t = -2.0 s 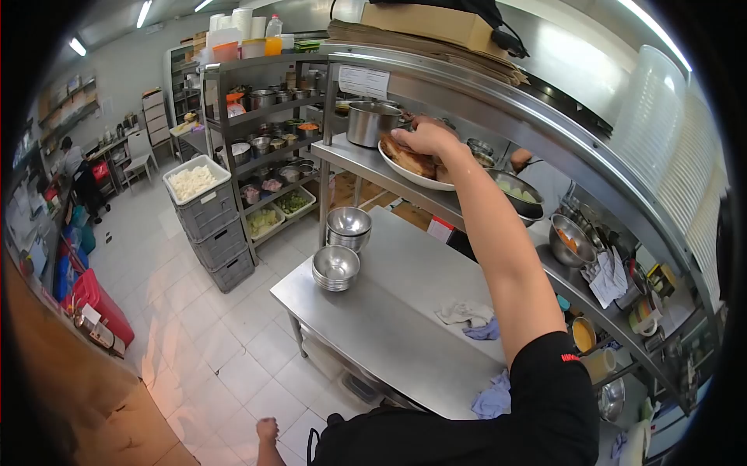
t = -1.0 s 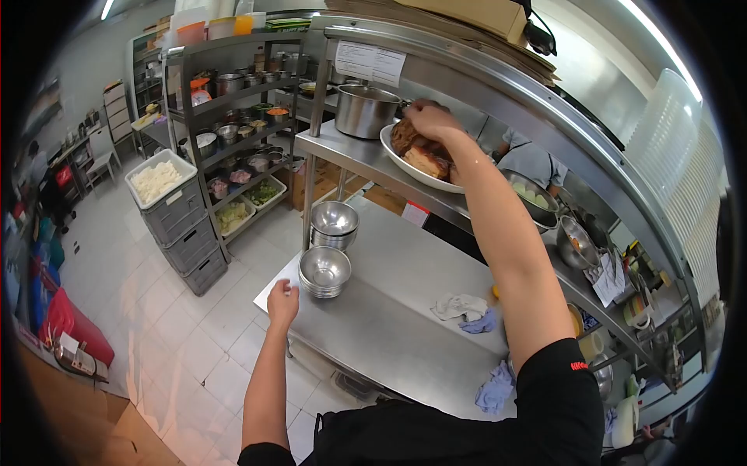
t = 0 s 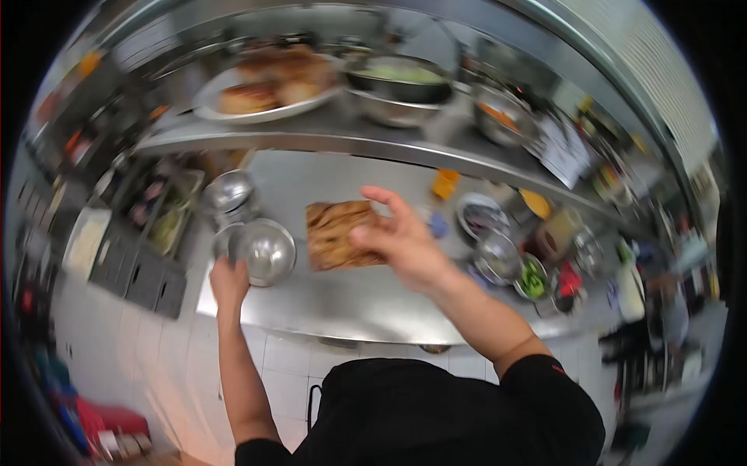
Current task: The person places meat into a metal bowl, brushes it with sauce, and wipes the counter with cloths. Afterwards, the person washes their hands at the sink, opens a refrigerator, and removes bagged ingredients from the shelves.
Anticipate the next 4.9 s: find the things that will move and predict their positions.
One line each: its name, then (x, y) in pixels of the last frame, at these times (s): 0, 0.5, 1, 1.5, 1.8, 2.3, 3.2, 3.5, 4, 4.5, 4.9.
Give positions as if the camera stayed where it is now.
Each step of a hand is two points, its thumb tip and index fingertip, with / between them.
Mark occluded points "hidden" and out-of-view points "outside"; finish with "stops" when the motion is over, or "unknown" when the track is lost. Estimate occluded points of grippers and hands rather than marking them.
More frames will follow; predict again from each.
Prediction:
piece of browned pork belly: (342, 234) (430, 311) (500, 320) (483, 311) (456, 304) (434, 306) (433, 289) (436, 287) (442, 289) (489, 307) (500, 312)
small metal bowl: (263, 252) (416, 314) (483, 324) (468, 315) (442, 307) (424, 309) (423, 292) (427, 288) (434, 291) (481, 310) (494, 313)
small steel sauce pot: hidden (578, 153) (578, 153) (578, 153) (578, 153) (575, 147) (595, 295) (538, 326) (519, 316) stops
red-handled basting brush: hidden (579, 132) (579, 132) (579, 132) (579, 132) (579, 134) (597, 276) (538, 317) (522, 306) (527, 316) (517, 316)
left hand: (239, 259)/(235, 264) (395, 315)/(395, 318) (466, 323)/(463, 329) (452, 316)/(447, 321) (425, 315)/(422, 320) (403, 317)/(398, 322) (407, 299)/(408, 299) (410, 297)/(411, 296) (419, 304)/(418, 302) (459, 313)/(459, 313) (472, 314)/(468, 319)
right hand: (357, 227)/(360, 195) (469, 323)/(472, 304) (574, 290)/(573, 287) (620, 261)/(620, 256) (626, 233)/(629, 228) (588, 150)/(592, 154) (606, 315)/(612, 312) (542, 344)/(550, 340) (529, 307)/(535, 295) (539, 310)/(538, 312) (538, 316)/(535, 314)

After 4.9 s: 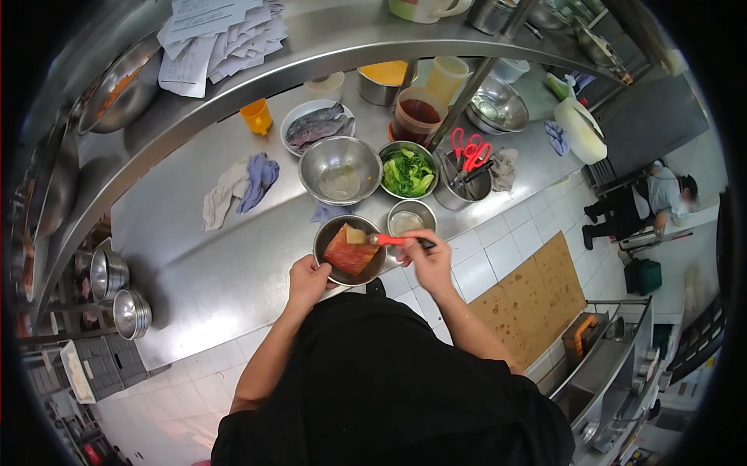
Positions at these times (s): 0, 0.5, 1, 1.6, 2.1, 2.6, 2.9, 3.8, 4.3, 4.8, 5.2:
piece of browned pork belly: (350, 250) (339, 252) (335, 259) (222, 210) (195, 171) stops
small metal bowl: (350, 250) (339, 253) (334, 258) (221, 211) (195, 173) stops
red-handled basting brush: (386, 240) (390, 259) (384, 236) (430, 231) (421, 235) stops
white cloth: (225, 195) (225, 195) (225, 195) (230, 189) (234, 184) (252, 263) (200, 280) (174, 307) (176, 304) (388, 301) (521, 307)
purplish-blue cloth: (259, 181) (259, 181) (259, 181) (259, 181) (259, 181) (295, 259) (284, 268) (281, 275) (326, 263) (334, 271) (334, 271)
light blue cloth: (328, 212) (328, 212) (328, 212) (328, 212) (328, 212) (324, 216) (286, 211) (274, 222) (331, 228) stops
left hand: (326, 261)/(325, 269) (315, 262)/(313, 272) (310, 267)/(305, 278) (211, 228)/(214, 232) (225, 167)/(211, 174) (247, 276)/(233, 270) (168, 285)/(164, 292) (195, 307)/(172, 296) (197, 296)/(180, 298) (391, 293)/(389, 289) (509, 317)/(516, 278)
right hand: (409, 236)/(404, 234) (405, 245)/(401, 247) (401, 229)/(397, 231) (432, 225)/(448, 211) (402, 285)/(413, 268) (320, 255)/(312, 229) (272, 241)/(271, 220) (268, 268)/(259, 237) (322, 277)/(323, 250) (411, 314)/(412, 288) (535, 300)/(527, 293)

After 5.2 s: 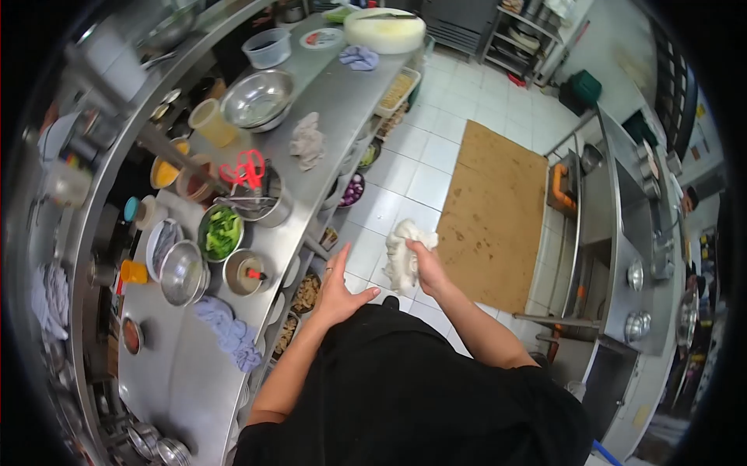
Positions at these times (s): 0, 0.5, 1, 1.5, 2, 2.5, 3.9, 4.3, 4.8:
white cloth: (405, 253) (394, 190) (492, 232) (508, 188) (566, 150) (642, 199) (684, 279) (684, 279) hidden
left hand: (374, 284)/(348, 244) (400, 176)/(402, 173) (363, 118)/(348, 99) (359, 98)/(342, 90) (456, 113)/(442, 106) (515, 111)/(506, 102) (641, 212)/(642, 217) (649, 222)/(647, 225) (614, 166)/(616, 162)
right hand: (408, 237)/(400, 234) (444, 180)/(446, 176) (491, 223)/(497, 219) (504, 179)/(507, 178) (569, 142)/(574, 148) (649, 198)/(648, 200) (655, 213)/(652, 211) (642, 219)/(640, 221) (653, 226)/(649, 224)

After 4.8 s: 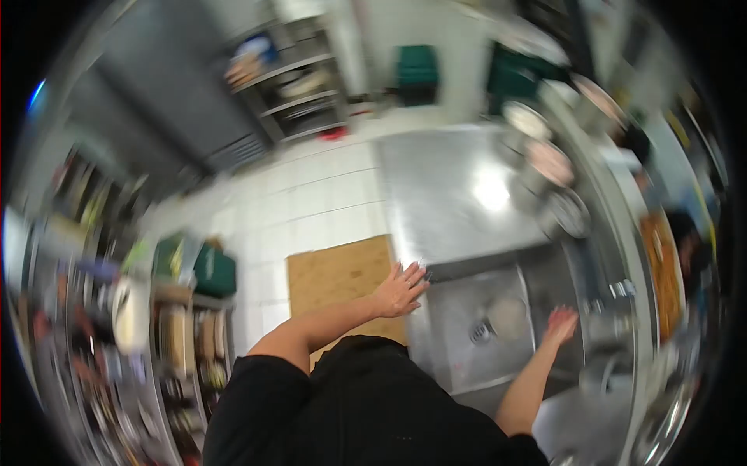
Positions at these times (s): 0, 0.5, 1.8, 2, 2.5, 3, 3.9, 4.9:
grey cloth: (151, 433) (151, 433) (146, 422) (149, 432) (151, 388) (157, 436) (160, 442) hidden
left hand: (417, 299)/(424, 281) (258, 431)/(257, 432) outside outside outside outside outside outside
right hand: (576, 309)/(569, 305) (337, 285)/(330, 265) (149, 427)/(140, 420) (160, 434)/(151, 435) (159, 388)/(160, 380) (170, 444)/(161, 435) (168, 450)/(161, 447) (179, 451)/(175, 450)

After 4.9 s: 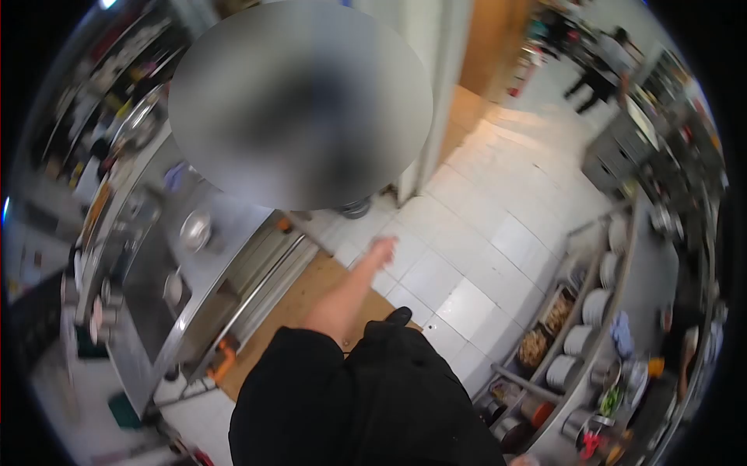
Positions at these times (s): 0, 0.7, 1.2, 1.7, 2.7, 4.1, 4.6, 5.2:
light blue cloth: (621, 333) (620, 333) (620, 333) (605, 315) outside hidden hidden hidden
left hand: (396, 233)/(391, 244) (507, 347)/(501, 341) (619, 335)/(626, 328) (602, 318)/(609, 309) outside outside outside unknown
right hand: (526, 449)/(534, 449) outside (529, 459)/(539, 462) outside outside outside outside outside

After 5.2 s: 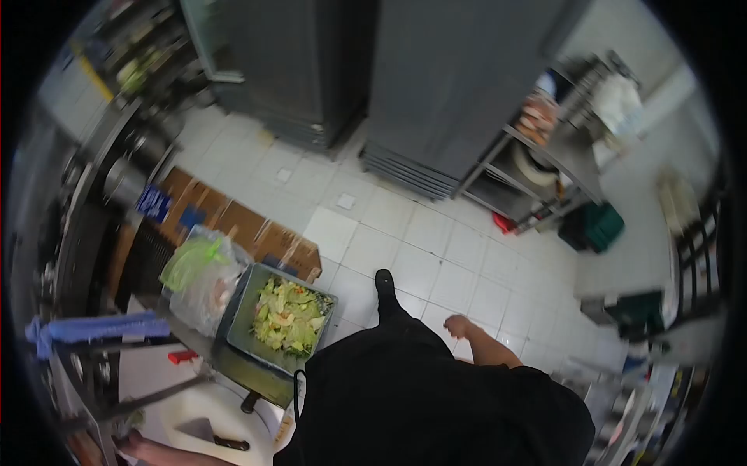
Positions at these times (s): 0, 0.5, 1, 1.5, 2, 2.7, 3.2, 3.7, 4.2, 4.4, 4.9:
clear bag of green vegetables: (126, 424) (216, 445) (288, 167) (211, 128) (184, 113) hidden hidden hidden (241, 135) (240, 127) (236, 108)
glass refrigerator door: (216, 41) (216, 41) (216, 41) (216, 41) (216, 41) (216, 41) (216, 41) (219, 5) outside outside (138, 15)
left hand: (105, 429)/(104, 420) outside/(183, 459) (268, 176)/(267, 185) (203, 117)/(215, 124) (173, 101)/(185, 108) (169, 86)/(172, 92) outside outside outside outside (121, 37)/(116, 37)
right hand: (443, 329)/(443, 328) (372, 195)/(371, 194) (294, 151)/(280, 170) (205, 123)/(206, 105) (184, 112)/(188, 99) (281, 123)/(289, 119) (233, 133)/(244, 138) (236, 130)/(243, 137) (236, 123)/(242, 131) (236, 118)/(242, 126) (226, 106)/(235, 108)

